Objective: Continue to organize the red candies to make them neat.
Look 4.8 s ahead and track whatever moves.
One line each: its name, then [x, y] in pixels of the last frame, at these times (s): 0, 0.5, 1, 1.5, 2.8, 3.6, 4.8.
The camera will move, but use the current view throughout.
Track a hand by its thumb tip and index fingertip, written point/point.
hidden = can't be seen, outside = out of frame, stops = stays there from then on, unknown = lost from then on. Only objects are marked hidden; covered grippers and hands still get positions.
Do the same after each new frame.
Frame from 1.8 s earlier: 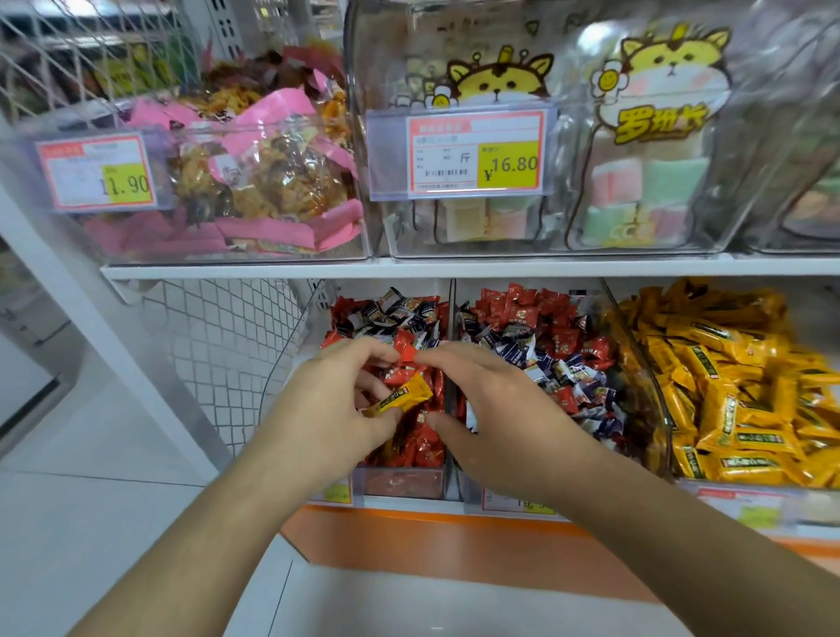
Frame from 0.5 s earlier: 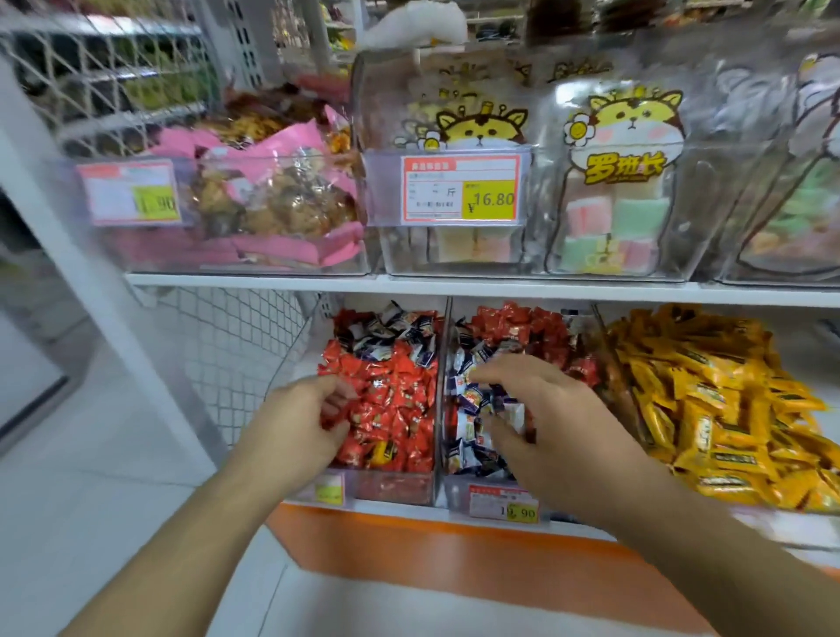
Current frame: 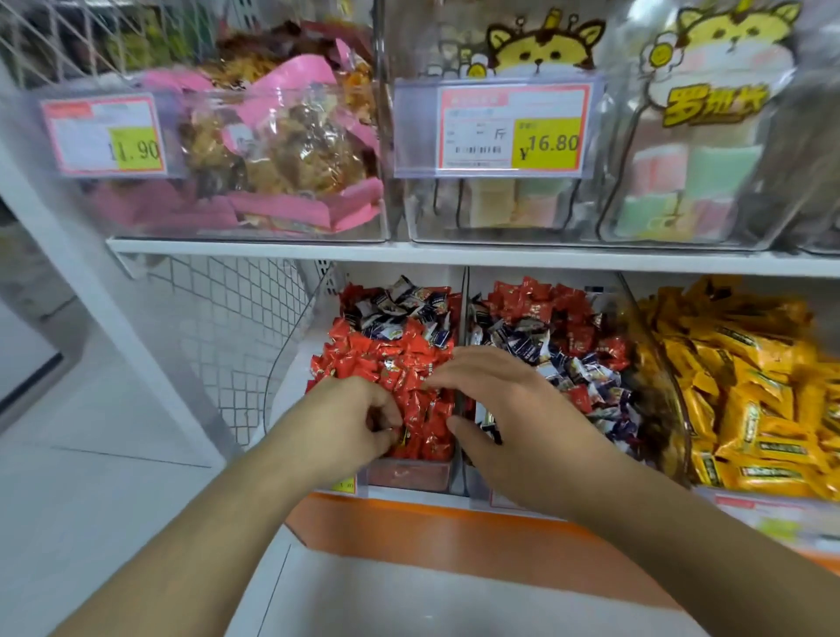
yellow wrapped candy: [398, 437] [398, 437] [401, 422] [389, 411] hidden hidden hidden
yellow wrapped candy: hidden hidden hidden hidden hidden [354, 422] [383, 451]
left hand: [392, 434]/[398, 428] [387, 423]/[395, 422] [413, 445]/[400, 425] [387, 427]/[387, 408] [361, 398]/[370, 366] [382, 360]/[380, 320] [365, 456]/[383, 442]
right hand: [454, 418]/[426, 380] [462, 418]/[433, 376] [461, 416]/[435, 373] [461, 416]/[433, 369] [488, 399]/[463, 346] [456, 415]/[429, 371] [461, 413]/[432, 361]

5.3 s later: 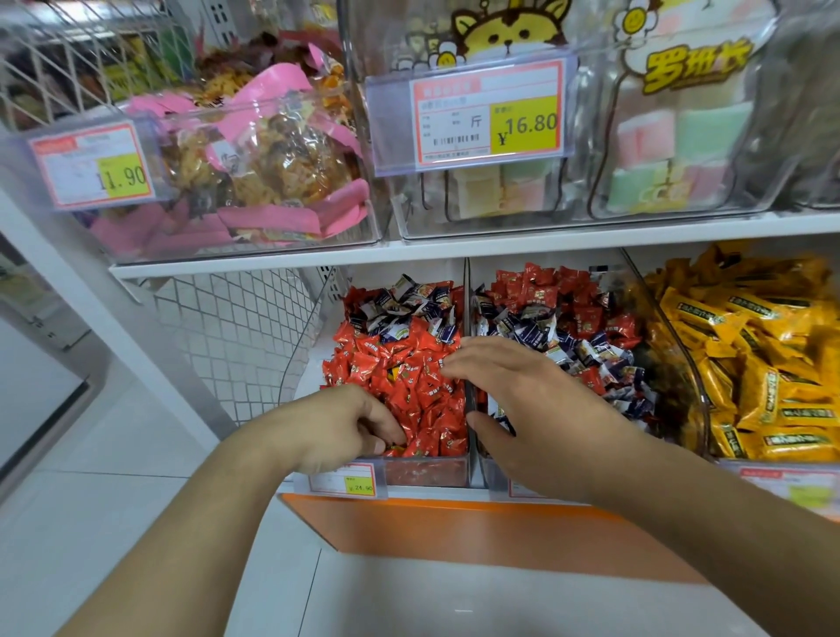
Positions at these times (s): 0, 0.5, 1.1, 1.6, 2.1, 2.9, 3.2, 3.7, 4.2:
yellow wrapped candy: [396, 448] [394, 446] [439, 354] hidden hidden hidden hidden hidden hidden
yellow wrapped candy: [395, 373] [395, 373] [395, 373] [395, 373] [395, 373] [401, 380] [400, 383] [397, 351] hidden
left hand: [380, 443]/[406, 439] [378, 443]/[401, 435] [424, 347]/[417, 346] [445, 363]/[452, 353] [375, 394]/[384, 364] [395, 381]/[406, 362] [396, 383]/[407, 367] [372, 331]/[370, 336] [459, 356]/[466, 348]
right hand: [471, 408]/[437, 360] [470, 407]/[436, 360] [441, 411]/[441, 333] [729, 286]/[752, 283] [479, 402]/[444, 341] [461, 412]/[432, 353] [463, 411]/[433, 352] [458, 399]/[440, 332] [707, 288]/[722, 291]

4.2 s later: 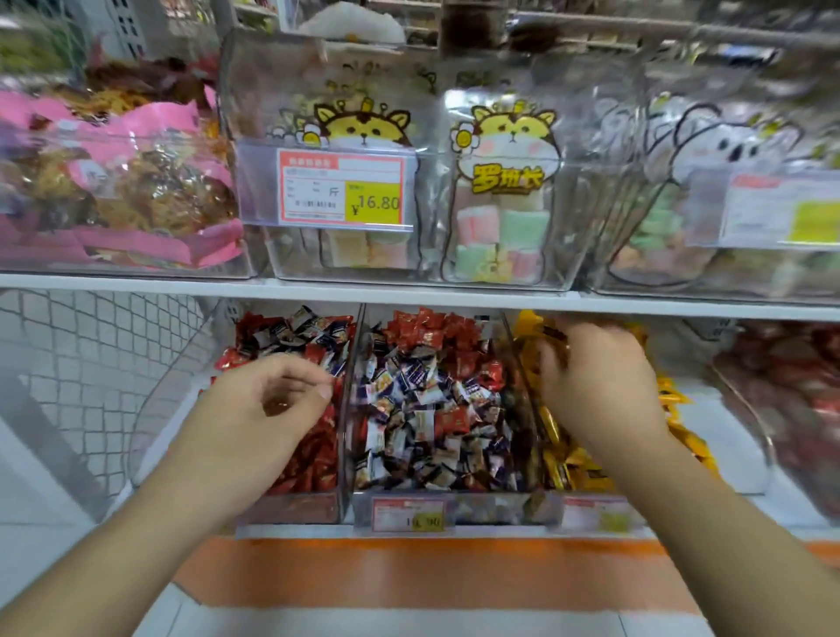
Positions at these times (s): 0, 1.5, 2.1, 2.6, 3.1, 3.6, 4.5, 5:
yellow wrapped candy: hidden [258, 448] [273, 419] [289, 389] hidden hidden hidden hidden
yellow wrapped candy: hidden hidden hidden hidden hidden hidden [273, 409] [371, 394]
left hand: [330, 393]/[336, 386] [256, 406]/[268, 393] [262, 441]/[265, 441] [268, 364]/[273, 365] [366, 405]/[367, 393] [259, 406]/[272, 390] [262, 405]/[264, 413] [341, 393]/[345, 394]
right hand: [545, 346]/[558, 349] [335, 453]/[307, 407] [343, 452]/[314, 405] [326, 437]/[324, 364] [548, 351]/[555, 349] [424, 399]/[419, 344] [335, 455]/[309, 394] [364, 417]/[359, 363]

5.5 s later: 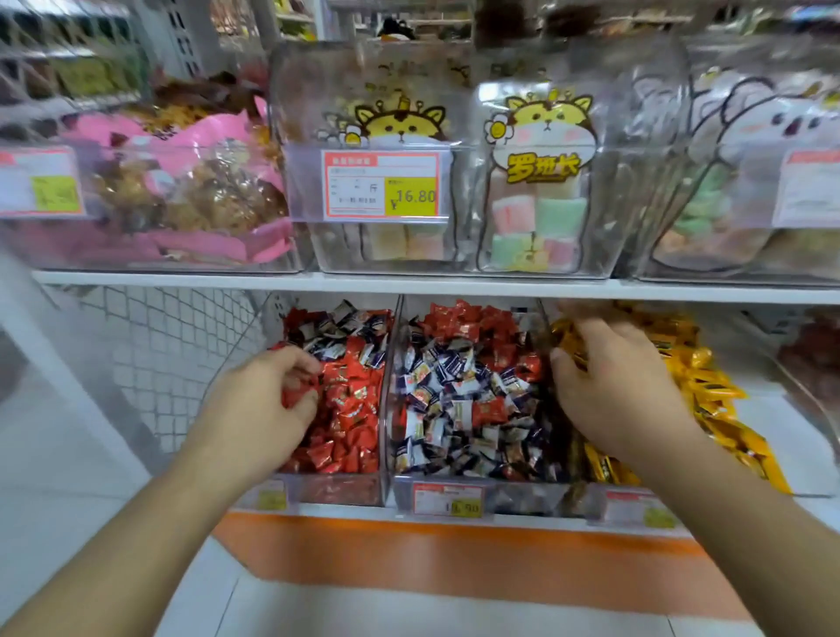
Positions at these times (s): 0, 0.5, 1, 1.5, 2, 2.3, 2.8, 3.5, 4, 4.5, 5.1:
yellow wrapped candy: hidden hidden hidden hidden hidden hidden hidden hidden hidden [317, 452] [307, 418]
left hand: [315, 394]/[322, 374] [353, 438]/[364, 410] [308, 397]/[315, 375] [325, 428]/[331, 414] [336, 471]/[352, 434] [325, 429]/[330, 403] [330, 469]/[341, 443] [325, 427]/[333, 398] [319, 465]/[331, 438] [316, 463]/[325, 437] [300, 396]/[301, 394]
right hand: [559, 353]/[569, 322] [380, 436]/[347, 396] [383, 426]/[357, 386] [388, 422]/[360, 380] [386, 421]/[360, 380] [388, 421]/[361, 379] [385, 422]/[362, 380] [385, 423]/[360, 382] [386, 428]/[363, 382] stops

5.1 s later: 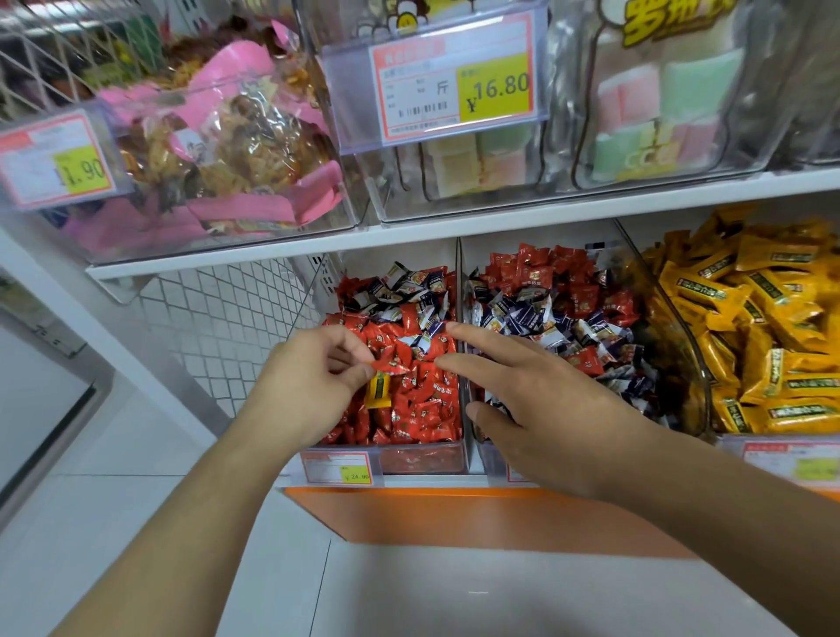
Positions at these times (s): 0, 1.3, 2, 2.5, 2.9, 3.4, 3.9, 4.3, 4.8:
left hand: [369, 368]/[370, 366] [450, 351]/[462, 331] [448, 441]/[452, 396] [397, 397]/[393, 374] [455, 450]/[451, 408] [433, 421]/[432, 395] [387, 362]/[395, 325] [447, 412]/[436, 356] [425, 396]/[440, 368]
right hand: [470, 397]/[434, 348] [726, 274]/[730, 227] [466, 399]/[425, 358] [459, 402]/[427, 359] [461, 406]/[429, 364] [469, 405]/[435, 373] [473, 402]/[432, 361] stops

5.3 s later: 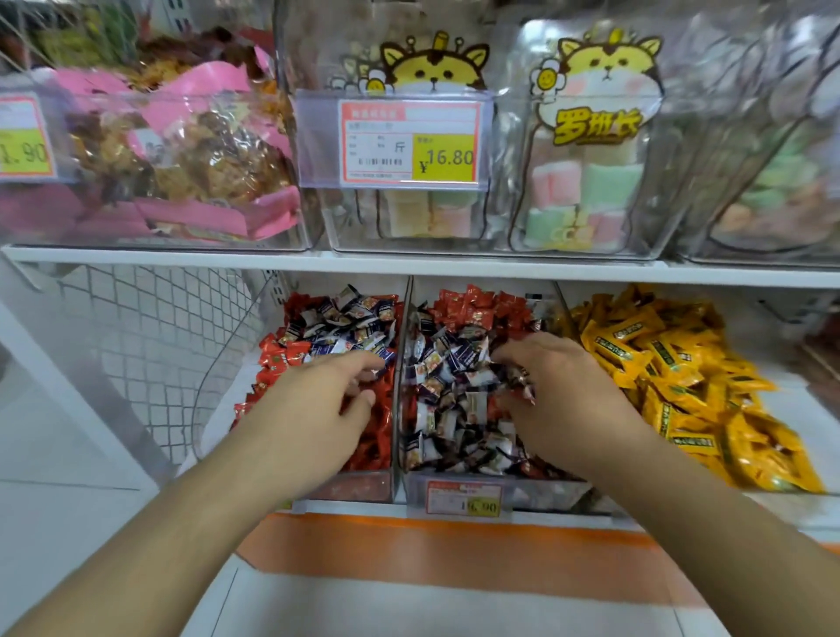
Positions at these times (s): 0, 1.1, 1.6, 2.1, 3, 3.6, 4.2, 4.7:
red wrapped candy: hidden hidden hidden [481, 311] [403, 360] hidden hidden hidden
left hand: [370, 389]/[389, 356] [364, 377]/[372, 357] [405, 385]/[405, 339] [406, 382]/[405, 343] [394, 380]/[395, 354] [304, 374]/[315, 345] [406, 385]/[405, 329] [405, 392]/[407, 337]
right hand: [507, 392]/[490, 348] [512, 359]/[498, 321] [444, 306]/[449, 277] [474, 317]/[460, 313] [404, 365]/[390, 341] [365, 348]/[355, 308] [505, 353]/[494, 321] [512, 344]/[502, 329]

